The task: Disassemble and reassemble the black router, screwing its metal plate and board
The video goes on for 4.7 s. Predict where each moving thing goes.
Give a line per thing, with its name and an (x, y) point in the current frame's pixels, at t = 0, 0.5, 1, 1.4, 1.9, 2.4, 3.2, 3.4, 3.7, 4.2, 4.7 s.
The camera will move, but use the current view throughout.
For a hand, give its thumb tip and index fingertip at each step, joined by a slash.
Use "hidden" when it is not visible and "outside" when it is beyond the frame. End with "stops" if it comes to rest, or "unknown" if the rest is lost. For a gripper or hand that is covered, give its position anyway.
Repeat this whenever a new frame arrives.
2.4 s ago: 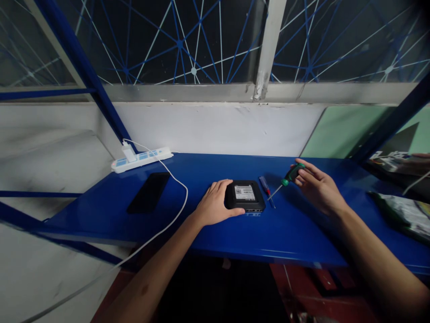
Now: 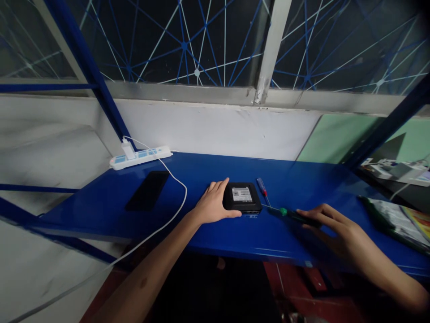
green-handled screwdriver: (290, 214) (291, 211) (309, 200) (290, 191) stops
black router cover with metal plate: (242, 196) (242, 196) (242, 196) (242, 196) (242, 196) (242, 196) (243, 199) (243, 199) (242, 196) (244, 195) (247, 184)
router shell with green circuit board: (244, 209) (244, 209) (244, 209) (244, 209) (244, 209) (244, 209) (244, 212) (243, 213) (243, 212) (244, 211) (236, 201)
left hand: (242, 216)/(231, 177) (242, 216)/(228, 178) (243, 216)/(229, 178) (243, 216)/(230, 179) (244, 212)/(232, 178) (244, 214)/(232, 180) (243, 222)/(232, 181) (243, 222)/(234, 181) (242, 221)/(233, 181) (242, 221)/(230, 178) (233, 217)/(220, 172)
right hand: (305, 225)/(297, 215) (305, 221)/(293, 209) (322, 211)/(319, 205) (293, 197)/(299, 197) (280, 183)/(285, 179) (246, 179)/(251, 185) (241, 176)/(247, 186) (243, 174)/(250, 189) (249, 205)/(244, 182) (254, 217)/(246, 176) (255, 204)/(256, 166)

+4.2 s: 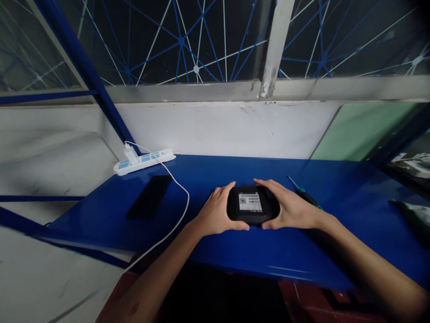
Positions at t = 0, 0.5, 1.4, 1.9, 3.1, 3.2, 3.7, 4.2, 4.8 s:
black router cover with metal plate: (252, 203) (255, 190) (253, 191) (258, 191) (257, 179) (257, 178) (253, 182) (253, 183) (243, 176)
router shell with green circuit board: (253, 221) (242, 209) (205, 191) (199, 191) stops
left hand: (250, 231)/(236, 182) (240, 226)/(225, 175) (218, 206)/(215, 170) (261, 216)/(266, 176) (259, 198)/(255, 161) (256, 195)/(251, 159) (245, 195)/(242, 166) (244, 198)/(243, 167) (234, 195)/(232, 163)
right hand: (264, 227)/(254, 180) (265, 213)/(265, 168) (261, 212)/(261, 168) (261, 215)/(261, 170) (257, 211)/(264, 162) (256, 209)/(266, 161) (256, 206)/(264, 163) (258, 206)/(263, 162) (268, 181)/(265, 172)

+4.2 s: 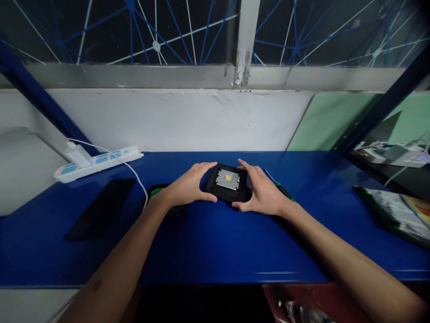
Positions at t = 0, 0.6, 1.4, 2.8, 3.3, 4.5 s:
small blue and red screwdriver: hidden (260, 205) (251, 182) (251, 181) (249, 180) (247, 185)
black router cover with metal plate: (228, 182) (214, 176) (236, 210) (238, 214) stops
left hand: (218, 200)/(218, 164) (205, 198)/(204, 161) (230, 242)/(225, 190) (235, 243)/(232, 193) stops
right hand: (234, 207)/(238, 158) (243, 178)/(242, 169) (250, 181)/(248, 180) (252, 172)/(254, 156) (252, 172)/(251, 157) (255, 171)/(246, 165)

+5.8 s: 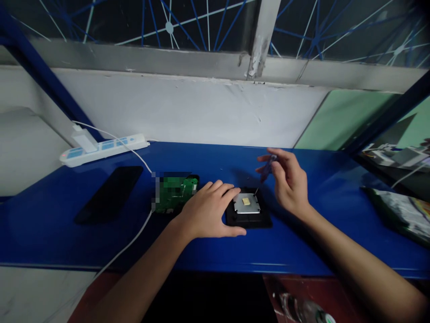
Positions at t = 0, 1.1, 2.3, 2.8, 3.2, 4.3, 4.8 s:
right hand: (273, 165)/(268, 151) (260, 170)/(266, 156) (263, 169)/(265, 156) (263, 169)/(266, 160) (270, 167)/(268, 156) (270, 166)/(268, 152) (279, 162)/(272, 151)

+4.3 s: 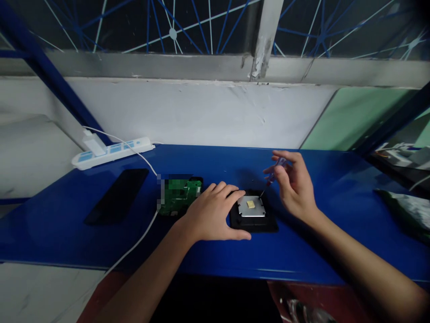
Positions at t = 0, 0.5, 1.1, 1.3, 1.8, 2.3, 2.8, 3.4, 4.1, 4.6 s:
small blue and red screwdriver: (271, 179) (273, 175) (271, 177) (271, 175) (271, 170) (258, 176) (279, 175) (269, 189) stops
left hand: (251, 240)/(245, 192) (252, 240)/(247, 193) (251, 240)/(246, 193) (251, 239)/(246, 193) (250, 242)/(245, 198) (250, 223)/(244, 191) (247, 218)/(241, 191) (251, 245)/(245, 194) stops
right hand: (275, 167)/(273, 152) (284, 162)/(276, 152) (282, 162)/(273, 154) (273, 165)/(270, 151) (280, 161)/(282, 148) (265, 171)/(267, 162) (281, 165)/(286, 149) (268, 174)/(266, 164) (272, 174)/(270, 164) (273, 174)/(271, 166)

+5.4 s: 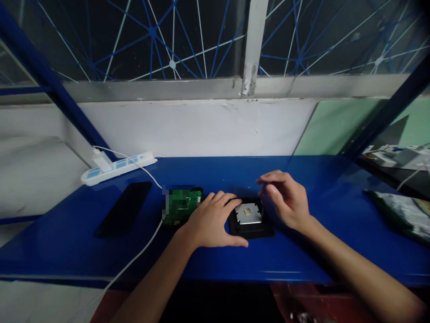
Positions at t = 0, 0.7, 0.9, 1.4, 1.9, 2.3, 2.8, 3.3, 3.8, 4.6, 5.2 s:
small blue and red screwdriver: (263, 196) (266, 200) (268, 200) (270, 200) (269, 199) (268, 203) stops
right hand: (266, 188)/(262, 181) (269, 190)/(262, 185) (276, 191)/(269, 188) (276, 189)/(266, 186) (274, 188)/(265, 181) (264, 191)/(261, 183) (265, 194)/(263, 190) (273, 190)/(264, 186) (275, 186)/(266, 186) (262, 192)/(261, 186) (263, 191)/(262, 185)

